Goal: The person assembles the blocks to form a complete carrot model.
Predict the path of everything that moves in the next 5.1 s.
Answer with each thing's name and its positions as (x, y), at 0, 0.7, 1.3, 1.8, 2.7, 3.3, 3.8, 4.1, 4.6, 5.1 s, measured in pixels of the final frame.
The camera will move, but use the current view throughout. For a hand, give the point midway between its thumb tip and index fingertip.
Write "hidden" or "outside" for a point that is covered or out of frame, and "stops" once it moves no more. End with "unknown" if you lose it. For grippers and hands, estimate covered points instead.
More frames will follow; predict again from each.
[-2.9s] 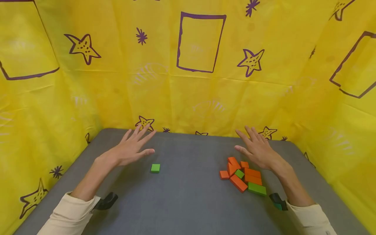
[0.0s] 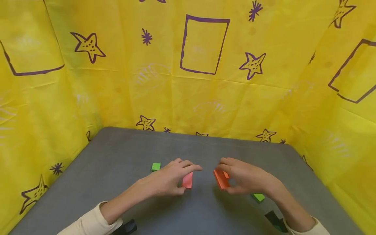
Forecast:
long orange rectangular block: (187, 180) (178, 190) (180, 192) (180, 192) (181, 194) stops
long orange rectangular block: (222, 179) (189, 192) stops
long orange rectangular block: hidden (259, 174) (259, 174) (259, 174) (259, 175) (260, 175) (260, 176) (259, 175) (259, 171) (235, 173)
left hand: (192, 181) (180, 193) (180, 193) (180, 192) (182, 199) (180, 207) (180, 208) (179, 207) stops
right hand: (220, 184) (185, 197) (182, 196) (180, 195) (217, 171) (256, 173) (261, 176) (260, 180) (260, 178) (233, 181)

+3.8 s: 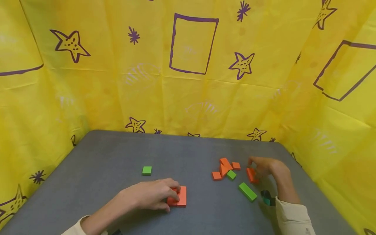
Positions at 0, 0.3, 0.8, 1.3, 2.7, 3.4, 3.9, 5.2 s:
long orange rectangular block: (251, 175) (251, 174) (250, 170) (228, 173) (191, 194) stops
right hand: (253, 175) (252, 179) (252, 177) (226, 181) (186, 202) (185, 201) (186, 201) (210, 177)

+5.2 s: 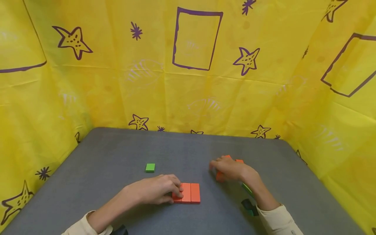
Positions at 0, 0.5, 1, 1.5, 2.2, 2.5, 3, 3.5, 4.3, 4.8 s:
small orange square block: (219, 176) (219, 177) (201, 193) (182, 206) stops
small orange square block: (240, 161) (240, 161) (240, 161) (240, 161) (240, 161) (240, 161) (240, 163) (240, 164) (247, 168) (242, 169)
right hand: (214, 175) (219, 179) (201, 197) (180, 211) (179, 210) (187, 200) (218, 162) (239, 167) (248, 171) (242, 172)

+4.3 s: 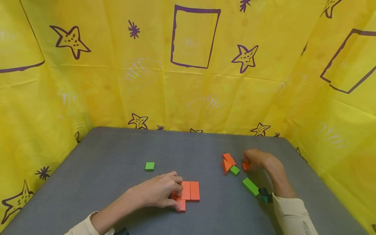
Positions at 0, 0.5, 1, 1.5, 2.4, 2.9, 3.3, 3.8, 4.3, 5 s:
small orange square block: (246, 166) (241, 167) (208, 192) (190, 205) (193, 204) stops
long orange rectangular block: (229, 159) (229, 159) (229, 159) (229, 159) (229, 159) (229, 159) (233, 157) (234, 156) (214, 188) (186, 217)
right hand: (247, 169) (241, 170) (209, 196) (189, 209) (210, 170) (228, 164) (233, 164) (236, 160) (221, 189) (187, 225)

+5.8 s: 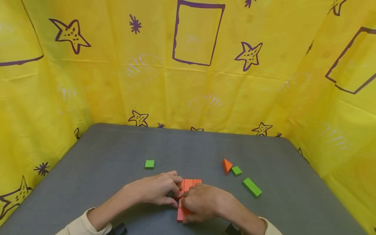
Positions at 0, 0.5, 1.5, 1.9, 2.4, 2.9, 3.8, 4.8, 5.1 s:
orange triangular block: (227, 166) (225, 168) (221, 171) (207, 187) (190, 218) (186, 223) stops
long green rectangular block: (252, 187) (252, 187) (252, 187) (252, 187) (252, 187) (252, 187) (252, 187) (250, 173) (225, 164)
right hand: (185, 221) (204, 179) (222, 173) (210, 190) (192, 223) (184, 230) (202, 203) (260, 181) unknown

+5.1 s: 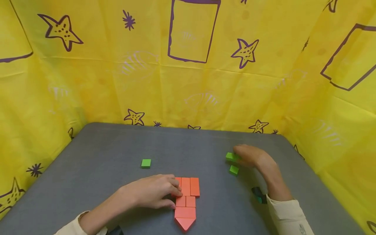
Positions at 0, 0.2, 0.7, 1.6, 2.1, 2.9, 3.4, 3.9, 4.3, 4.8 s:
long green rectangular block: (222, 162) (205, 156) (188, 171) (186, 174) stops
small green square block: (234, 170) (234, 170) (234, 170) (234, 170) (234, 170) (232, 168) (203, 168) (197, 169) (197, 170) (199, 167)
left hand: (176, 204) (176, 204) (176, 204) (177, 205) (177, 205) (177, 205) (177, 206) (176, 206) (177, 206) (167, 183)

